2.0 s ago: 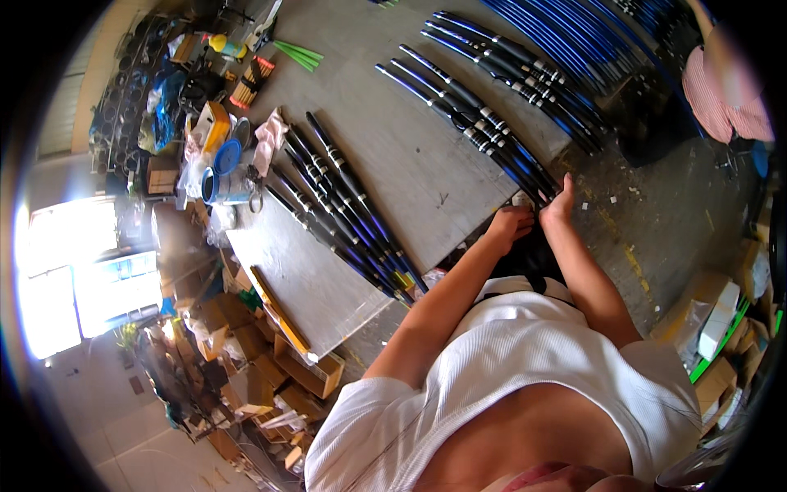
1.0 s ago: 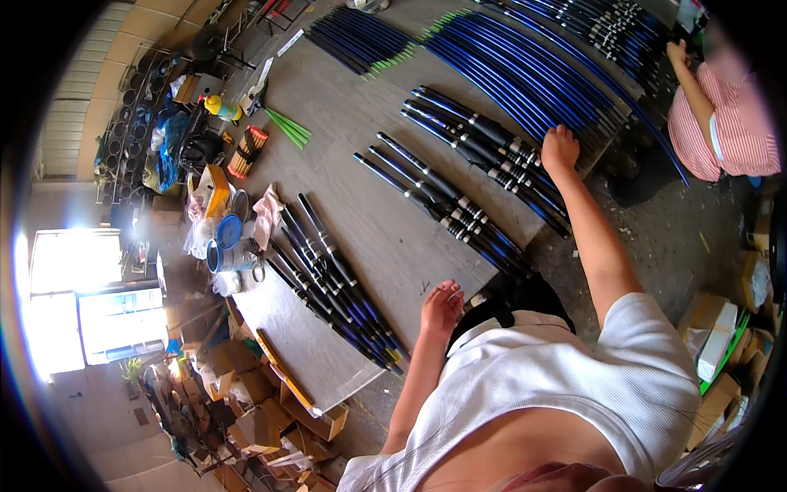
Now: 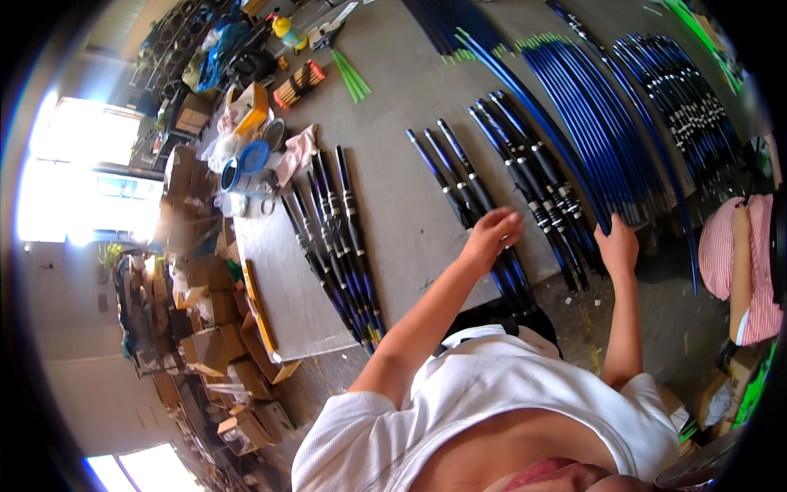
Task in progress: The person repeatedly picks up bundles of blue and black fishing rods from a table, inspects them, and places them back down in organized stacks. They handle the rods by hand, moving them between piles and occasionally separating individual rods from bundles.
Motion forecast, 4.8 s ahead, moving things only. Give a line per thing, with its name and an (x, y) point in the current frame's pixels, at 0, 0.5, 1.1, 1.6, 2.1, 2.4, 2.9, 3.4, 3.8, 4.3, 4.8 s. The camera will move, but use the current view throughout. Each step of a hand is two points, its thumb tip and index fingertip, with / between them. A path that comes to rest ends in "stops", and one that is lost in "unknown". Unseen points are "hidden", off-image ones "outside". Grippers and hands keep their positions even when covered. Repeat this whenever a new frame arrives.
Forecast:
bundle of green-tipped blue rod sections: (556, 133) (450, 234) (471, 283) (531, 343) (555, 378) (549, 378) (551, 365) stops
left hand: (511, 217)/(512, 212) (447, 196)/(442, 184) (429, 300)/(434, 251) (529, 384)/(542, 359) (558, 386)/(567, 366) (548, 368)/(555, 349) (543, 343)/(552, 331) (543, 341)/(552, 331) (539, 335)/(549, 327) (538, 328)/(552, 323) (542, 326)/(559, 325)
right hand: (599, 225)/(610, 223) (546, 320)/(528, 298) (579, 366)/(570, 370) (577, 404)/(567, 406) (583, 457)/(576, 454) (579, 461)/(583, 462) (565, 463)/(582, 462) (585, 463)/(576, 461) (589, 461)/(580, 460) stops

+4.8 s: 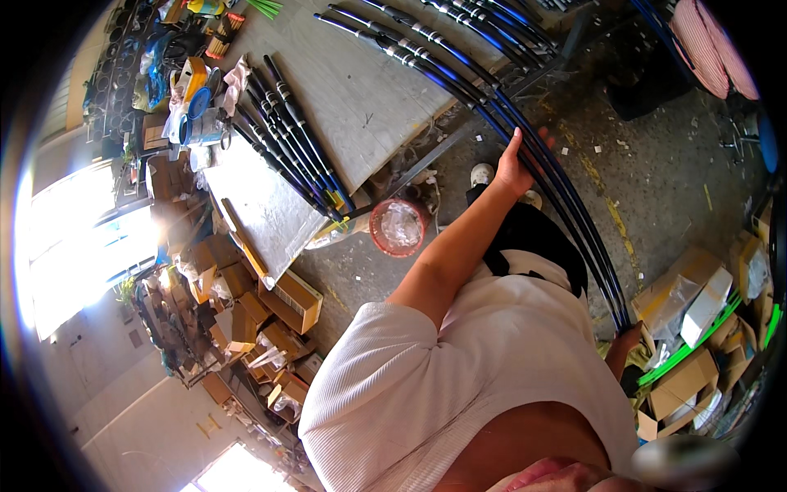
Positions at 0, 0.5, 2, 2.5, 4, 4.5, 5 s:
bundle of black and blue rod handle sections: (413, 48) (413, 48) (413, 48) (413, 48) (429, 46) (423, 47) (419, 52)
bundle of green-tipped blue rod sections: (558, 187) (563, 186) (564, 170) (559, 164) (515, 105) (533, 117) hidden
left hand: (514, 129)/(538, 129) (519, 128)/(539, 127) (512, 116)/(529, 109) (514, 124)/(531, 115) (407, 130)/(413, 127) (384, 73)/(387, 71) (323, 36)/(326, 43)
right hand: (643, 320)/(632, 322) (649, 315)/(636, 320) (664, 282)/(654, 290) (663, 272)/(653, 278) (560, 116)/(555, 124) (571, 116)/(561, 128) (570, 120)/(562, 133)

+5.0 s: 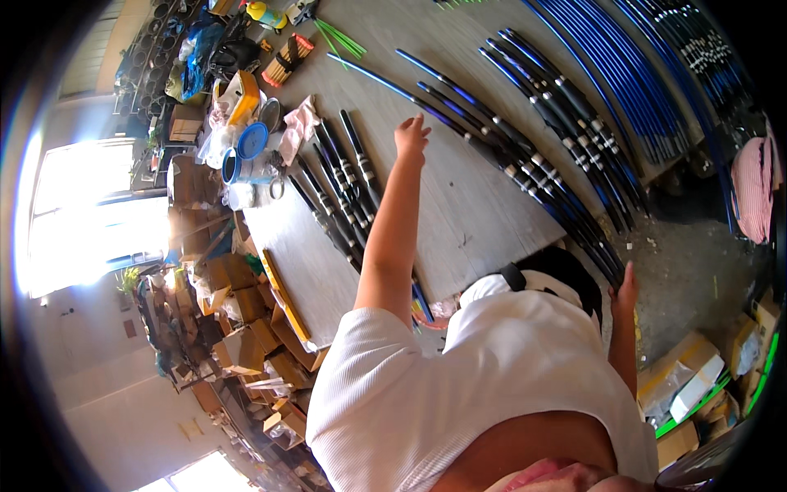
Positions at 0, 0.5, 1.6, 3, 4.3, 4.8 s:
bundle of black and blue rod handle sections: (523, 170) (519, 169) (526, 172) (513, 168) (392, 178) (409, 175)
left hand: (420, 114)/(417, 118) (395, 82)/(390, 95) (416, 91)/(410, 103) (338, 115)/(381, 71) (443, 291)/(438, 288) (439, 281)/(451, 259)
right hand: (632, 264)/(621, 273) (636, 275)/(625, 283) (627, 259)/(613, 256) (650, 231)/(635, 230) (347, 108)/(350, 108) (347, 118)/(344, 90)

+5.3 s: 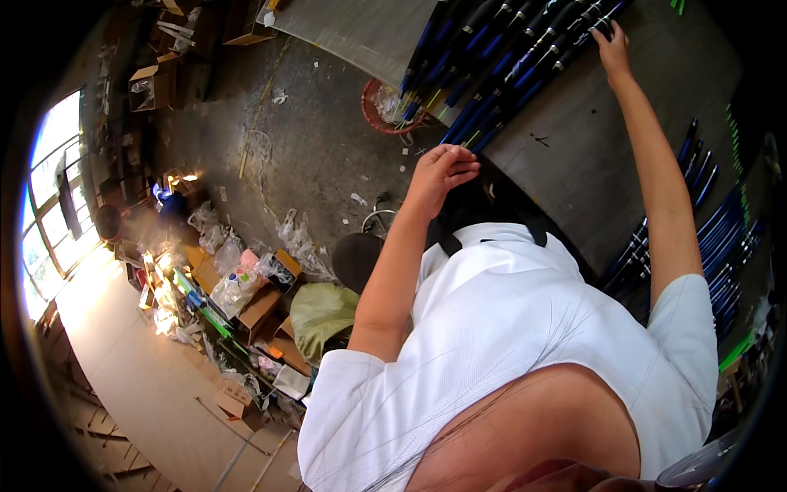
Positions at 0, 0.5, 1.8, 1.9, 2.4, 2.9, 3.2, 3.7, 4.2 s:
bundle of black and blue rod handle sections: (547, 59) (555, 44) stops
bundle of black and blue rod handle sections: (639, 246) (639, 246) (639, 246) (639, 246) (639, 246) (639, 246) (648, 225) (633, 206) (632, 208)
pair of black and blue rod handle sections: (667, 243) (667, 243) (667, 243) (667, 243) (667, 243) (669, 250) (667, 248) (646, 230) (642, 236)
left hand: (458, 148)/(468, 155) (456, 180)/(459, 174) (456, 156)/(456, 161) (441, 157)/(442, 162) (510, 158)/(509, 163) (585, 267)/(575, 259) (590, 289)/(582, 279) (560, 256)/(562, 253) (565, 255)/(566, 249)
right hand: (588, 26)/(604, 18) (521, 100)/(552, 97) (513, 107)/(540, 96) (533, 134)/(554, 125) (650, 257)/(658, 260) (640, 259)/(651, 260) (628, 252)/(651, 253) (600, 235)/(627, 235) (620, 239)/(639, 244)

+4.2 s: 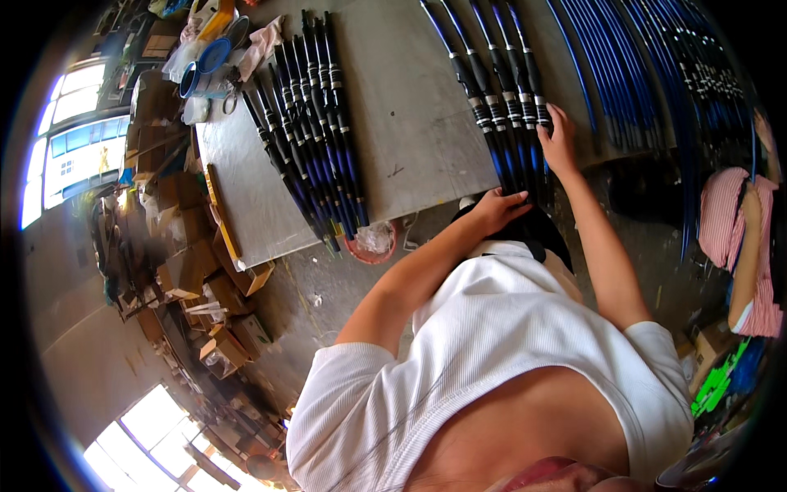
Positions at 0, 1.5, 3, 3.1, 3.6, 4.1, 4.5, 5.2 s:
bundle of black and blue rod handle sections: (494, 105) (480, 88) stops
bundle of green-tipped blue rod sections: (596, 61) (596, 61) (599, 52) (598, 52) (550, 111) (534, 211) (533, 270) (530, 279)
left hand: (523, 194)/(524, 189) (483, 185)/(495, 201) (596, 99)/(593, 85) (600, 104)/(595, 87) (549, 66)/(539, 39) (549, 217)/(560, 196) (547, 269)/(557, 251) (540, 258)/(548, 232)
right hand: (541, 126)/(551, 105) (557, 210)/(547, 212) (609, 139)/(597, 133) (616, 150)/(598, 142) (606, 245)/(593, 242) (571, 324)/(560, 317) (534, 387)/(528, 382) (532, 401)/(533, 400)

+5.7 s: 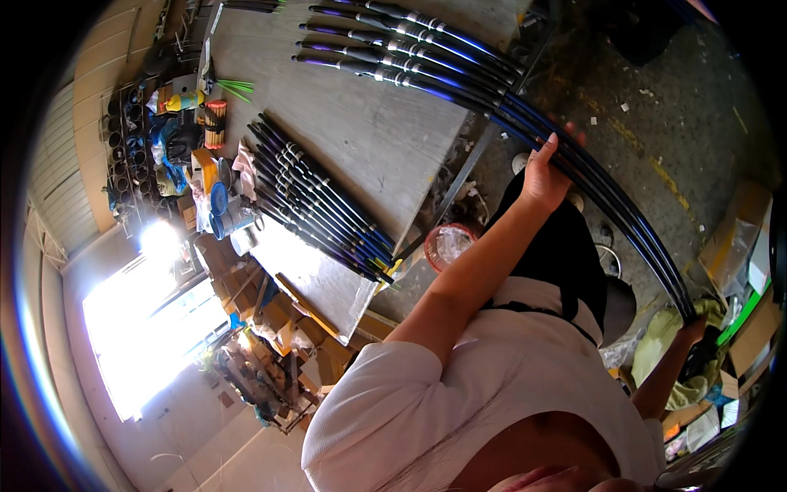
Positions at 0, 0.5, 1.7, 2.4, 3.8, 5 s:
bundle of black and blue rod handle sections: (396, 63) (396, 63) (408, 63) (421, 62) (368, 100) (357, 119)
left hand: (554, 136)/(552, 117) (528, 117)/(534, 103) (409, 143)/(413, 137) (321, 51)/(343, 27) (193, 322)/(175, 268) (394, 210)/(396, 202)
right hand: (702, 314)/(704, 310) (708, 282)/(699, 280) (500, 81)/(501, 86) (527, 90)/(520, 99) outside (266, 99)/(275, 93)

